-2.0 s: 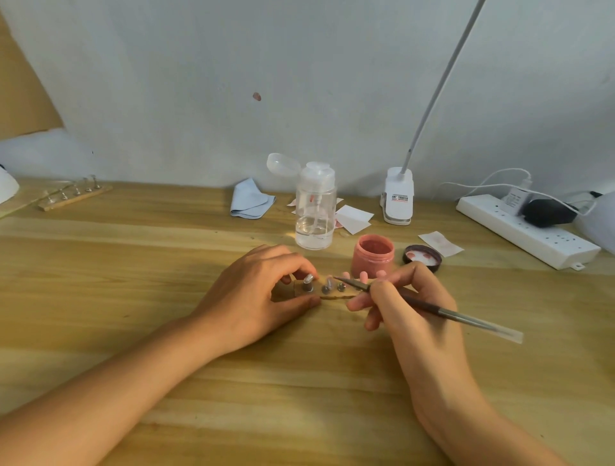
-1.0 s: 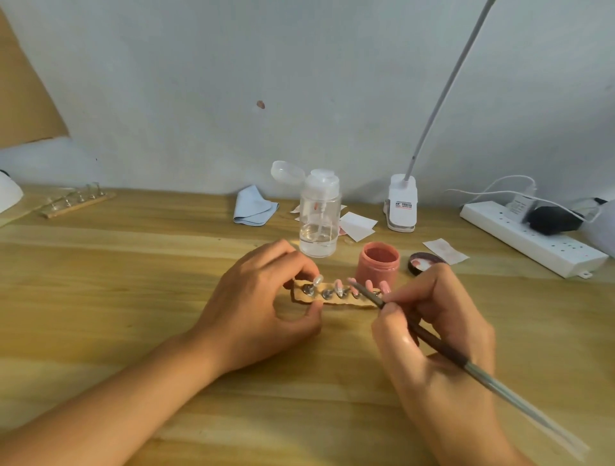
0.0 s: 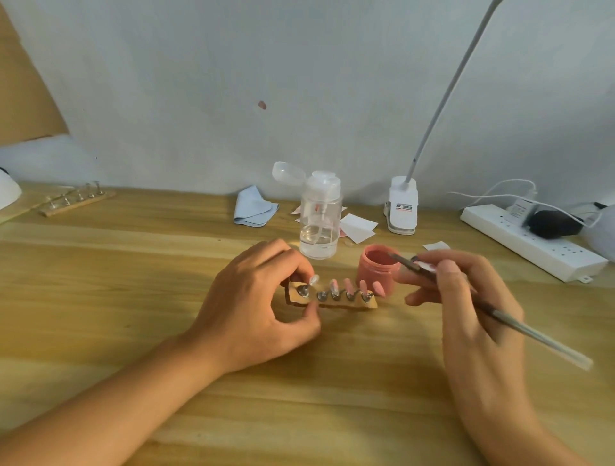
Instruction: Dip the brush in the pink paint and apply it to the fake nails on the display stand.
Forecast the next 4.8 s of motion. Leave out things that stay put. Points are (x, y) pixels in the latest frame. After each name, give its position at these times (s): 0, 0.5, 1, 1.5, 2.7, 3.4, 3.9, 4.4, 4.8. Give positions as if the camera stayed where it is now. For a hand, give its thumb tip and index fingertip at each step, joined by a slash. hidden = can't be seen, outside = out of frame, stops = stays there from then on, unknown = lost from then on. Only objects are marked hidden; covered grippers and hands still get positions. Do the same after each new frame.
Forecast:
nail brush with brown and clear handle: (488, 308) (492, 322) (501, 323) (488, 321) (491, 321) (498, 321) (497, 321) (498, 322) (507, 324)
right hand: (432, 263)/(417, 267) (410, 293)/(416, 304) (415, 293)/(423, 306) (405, 294)/(415, 305) (412, 292)/(417, 303) (413, 288)/(420, 301) (418, 295)/(420, 305) (418, 296)/(428, 309) (416, 290)/(426, 305)

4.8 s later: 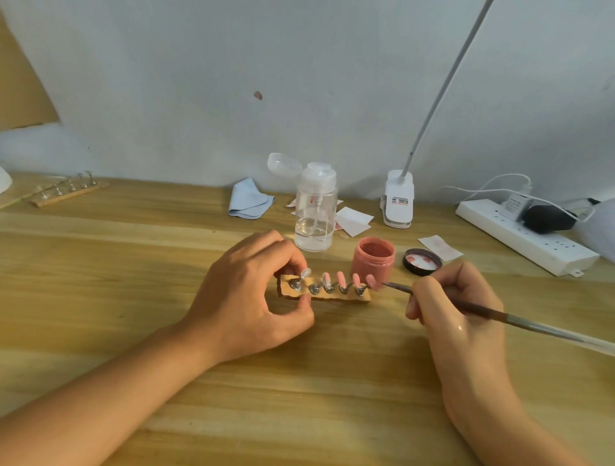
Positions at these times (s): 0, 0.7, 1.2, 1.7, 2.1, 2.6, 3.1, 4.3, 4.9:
nail brush with brown and clear handle: (498, 315) (495, 324) (436, 363) (419, 369) (419, 367) (425, 370) (435, 366) (443, 285) (443, 285)
wooden display stand with pink fake nails: (324, 289) (329, 292) (334, 290) (333, 290) (333, 290) (333, 290) (332, 292) (339, 305) (341, 306)
left hand: (308, 296)/(300, 280) (311, 296)/(305, 282) (314, 293)/(312, 277) (312, 292)/(310, 276) (312, 294)/(309, 276) (313, 294)/(309, 278) (312, 298)/(308, 283) (310, 313)/(313, 294) (310, 314)/(315, 295)
right hand: (409, 282)/(419, 296) (414, 271)/(424, 275) (380, 279)/(374, 293) (359, 324)/(366, 310) (357, 324)/(364, 310) (361, 298)/(356, 305) (388, 277)/(377, 291) (411, 268)/(417, 275) (410, 271)/(411, 276)

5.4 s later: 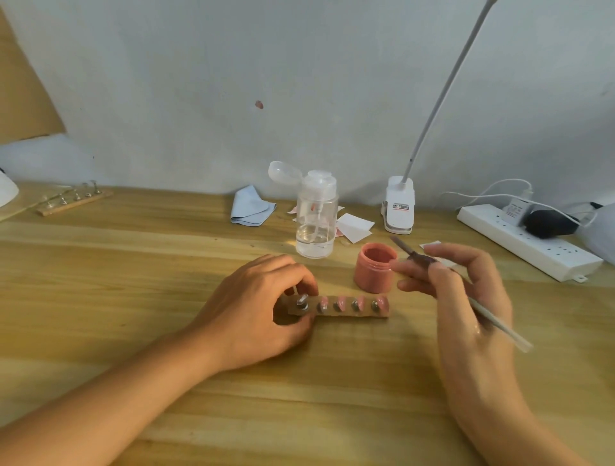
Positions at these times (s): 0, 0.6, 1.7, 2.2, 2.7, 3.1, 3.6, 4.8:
nail brush with brown and clear handle: (461, 293) (435, 343) (417, 348) (424, 347) (426, 347) (452, 342) (450, 275) (447, 285)
right hand: (428, 264)/(422, 256) (368, 299)/(392, 320) (343, 319)/(363, 317) (365, 331)/(371, 322) (365, 329)/(371, 323) (373, 299)/(400, 305) (421, 264)/(405, 259) (412, 262)/(411, 261)

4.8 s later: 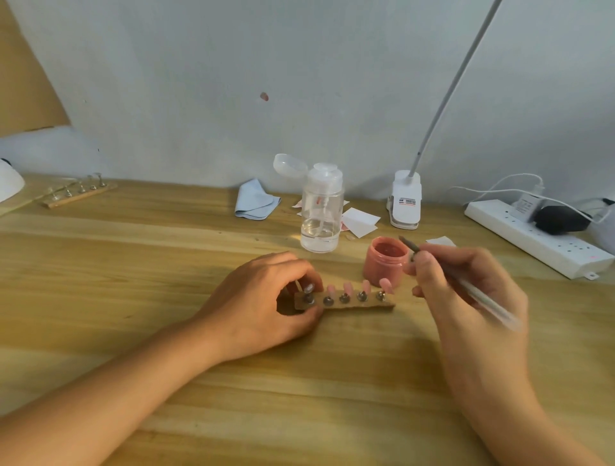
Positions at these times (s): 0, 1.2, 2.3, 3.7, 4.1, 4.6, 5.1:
nail brush with brown and clear handle: (456, 280) (445, 334) (457, 288) (435, 321) (442, 344) (439, 341) (452, 351)
left hand: (323, 309)/(321, 294) (324, 306)/(323, 293) (326, 307)/(327, 294) (324, 299)/(324, 267) (324, 300)/(326, 264) (326, 297)/(327, 262) (326, 298)/(328, 259)
right hand: (420, 256)/(419, 255) (372, 293)/(389, 314) (428, 270)/(438, 277) (391, 285)/(390, 274) (382, 305)/(391, 303) (382, 306)/(392, 307) (378, 311)/(379, 302)

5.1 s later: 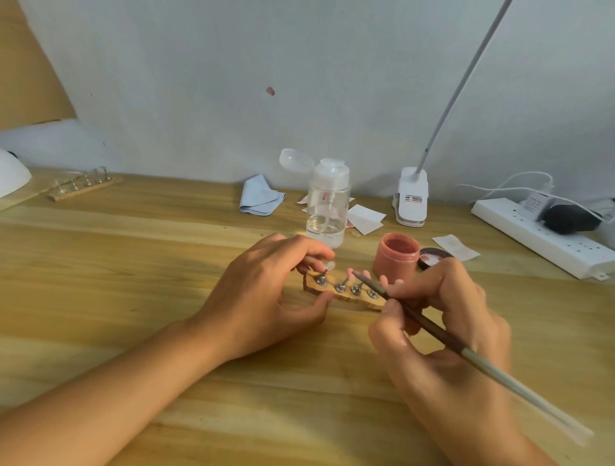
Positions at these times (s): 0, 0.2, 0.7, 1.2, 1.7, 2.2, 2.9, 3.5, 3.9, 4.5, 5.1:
nail brush with brown and clear handle: (461, 349) (450, 348) (457, 355) (462, 348) (466, 340) (487, 280) (464, 282) (473, 288) (451, 325) (444, 327) (445, 325)
wooden display stand with pink fake nails: (353, 292) (353, 292) (354, 292) (352, 292) (352, 292) (345, 302) (351, 305) (350, 296) stops
left hand: (331, 294)/(334, 255) (331, 295)/(332, 253) (331, 295)/(334, 254) (332, 295)/(333, 254) (331, 293)/(334, 254) (318, 310)/(327, 298) (319, 308)/(331, 293) (322, 300)/(331, 288) (323, 299)/(338, 287) stops
right hand: (386, 307)/(387, 298) (383, 308)/(382, 301) (389, 311)/(386, 301) (390, 312)/(392, 306) (394, 306)/(400, 305) (450, 260)/(456, 256) (429, 262)/(437, 268) (432, 262)/(434, 253) (388, 284)/(401, 308) (382, 285)/(392, 311) (382, 285)/(393, 311)

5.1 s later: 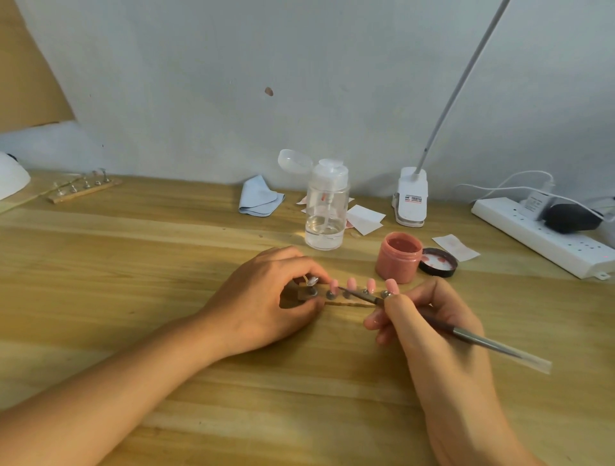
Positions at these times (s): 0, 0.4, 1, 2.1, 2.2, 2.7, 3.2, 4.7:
nail brush with brown and clear handle: (445, 327) (443, 327) (444, 325) (443, 328) (448, 327) (440, 323) (440, 324) (467, 277)
left hand: (322, 301)/(336, 287) (322, 300)/(336, 287) (323, 300)/(337, 287) (323, 301)/(338, 289) (324, 301)/(337, 289) (324, 300)/(336, 287) (324, 300)/(336, 287) (322, 302)/(323, 277)
right hand: (381, 287)/(392, 312) (381, 290)/(392, 314) (384, 286)/(394, 310) (382, 290)/(394, 317) (384, 285)/(396, 311) (387, 282)/(393, 307) (389, 283)/(395, 306) (439, 259)/(429, 267)

